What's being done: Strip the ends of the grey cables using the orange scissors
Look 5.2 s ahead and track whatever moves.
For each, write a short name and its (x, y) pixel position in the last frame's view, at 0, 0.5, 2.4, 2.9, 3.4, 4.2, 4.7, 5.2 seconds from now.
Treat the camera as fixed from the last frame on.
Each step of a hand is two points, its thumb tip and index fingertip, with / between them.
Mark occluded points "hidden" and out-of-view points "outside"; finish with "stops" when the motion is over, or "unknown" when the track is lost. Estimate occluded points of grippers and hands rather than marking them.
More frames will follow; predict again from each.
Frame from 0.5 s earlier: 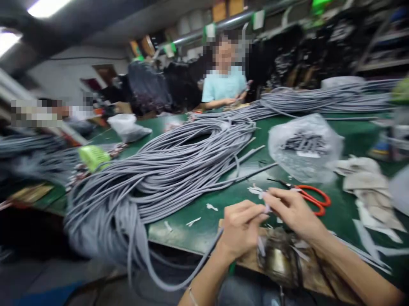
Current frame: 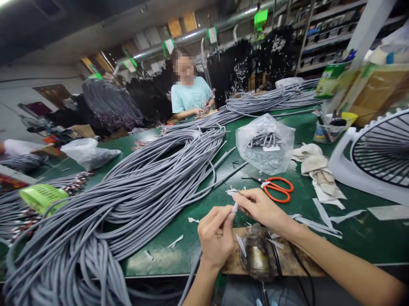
orange scissors: (273, 188) (273, 188) (273, 188) (273, 188) (273, 188) (260, 184) (235, 198) (236, 187)
grey cable: (229, 218) (226, 212) hidden hidden (200, 211) (212, 213) (208, 218) (215, 208)
left hand: (232, 215)/(239, 209) (228, 210)/(236, 217) unknown
right hand: (232, 194)/(247, 211) (235, 203)/(231, 205) unknown

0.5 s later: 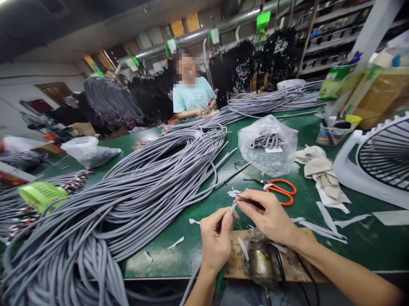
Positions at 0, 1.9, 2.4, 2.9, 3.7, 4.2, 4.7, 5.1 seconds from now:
orange scissors: (275, 190) (275, 190) (275, 190) (275, 190) (263, 186) (237, 200) (239, 189) (238, 196)
grey cable: (229, 214) hidden hidden (202, 213) (214, 215) (210, 220) (218, 210) (219, 208)

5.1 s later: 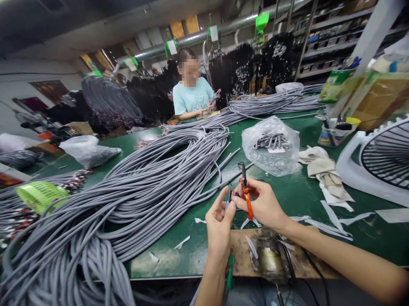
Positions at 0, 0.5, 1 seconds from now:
orange scissors: (247, 194) (248, 199) (250, 211)
grey cable: (228, 206) (225, 212) (222, 218)
left hand: (234, 201)/(227, 189) (223, 200)/(225, 200) (226, 210)/(228, 217)
right hand: (235, 200)/(240, 198) (232, 203)/(243, 204) (239, 214)/(250, 213)

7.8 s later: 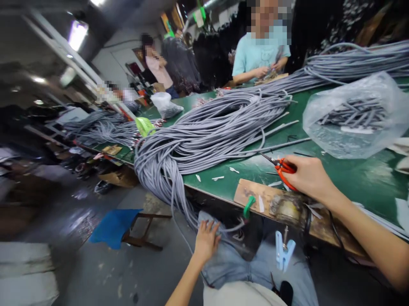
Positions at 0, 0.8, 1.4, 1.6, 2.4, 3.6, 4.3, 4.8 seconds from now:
orange scissors: (283, 170) (279, 174) (281, 175) (281, 175) (315, 164) hidden (321, 157) (321, 157)
grey cable: hidden (214, 163) (206, 206) (214, 226) (261, 149) (281, 144) (284, 150) (287, 151)
left hand: (221, 234)/(222, 224) (216, 166)/(212, 166) (186, 209)/(182, 211) (208, 197)/(204, 200) (263, 153)/(269, 146) (289, 142)/(295, 138) (294, 148)/(297, 151) (292, 151)/(294, 148)
right hand: (283, 170)/(290, 173) (282, 175)/(283, 176) (284, 175)/(283, 175) (283, 175)/(282, 175) (315, 161)/(314, 163) (303, 142)/(300, 153) (301, 148)/(298, 153) (305, 145)/(299, 152)

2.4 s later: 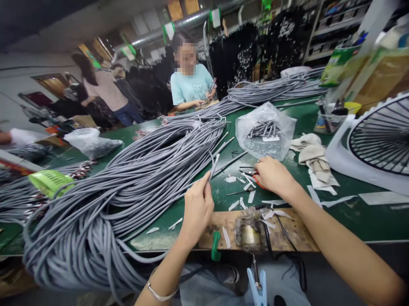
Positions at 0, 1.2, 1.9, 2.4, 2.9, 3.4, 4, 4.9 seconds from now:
grey cable: (208, 180) (222, 172) (227, 177) (230, 177) (214, 175) (226, 178) stops
left hand: (210, 184)/(215, 174) (227, 170)/(232, 164) (233, 173)/(238, 174) (233, 177)/(234, 172) (223, 168)/(227, 168) (231, 175)/(234, 169) (231, 173)/(238, 176) (232, 175)/(234, 168)
right hand: (254, 175)/(254, 176) (238, 167)/(240, 177) (238, 173)/(238, 177) (240, 169)/(239, 175) (242, 168)/(241, 170) (240, 173)/(238, 177) (240, 169)/(239, 173) (241, 170)/(241, 172)

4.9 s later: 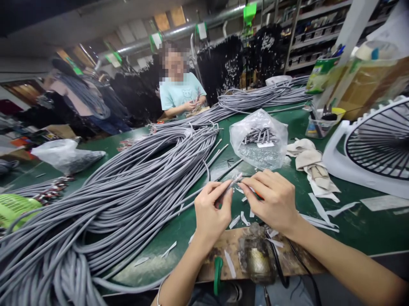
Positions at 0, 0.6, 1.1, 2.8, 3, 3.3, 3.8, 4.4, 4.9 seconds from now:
grey cable: (224, 192) (214, 190) (226, 194) (225, 195) (225, 195) (205, 187) (225, 189) (228, 193) (233, 210)
left hand: (231, 191)/(234, 181) (219, 187)/(220, 179) (232, 191)/(233, 185) (233, 192)/(238, 194) (224, 185)/(230, 190) (214, 179)/(218, 182) (233, 186)/(234, 188) (227, 176)/(236, 193) (240, 194)/(244, 202)
right hand: (241, 184)/(241, 186) (241, 186)/(240, 193) (237, 185)/(233, 186) (239, 189)/(237, 196) (238, 201)/(237, 205) (232, 188)/(235, 184) (235, 181)/(234, 187) (238, 183)/(237, 186) unknown

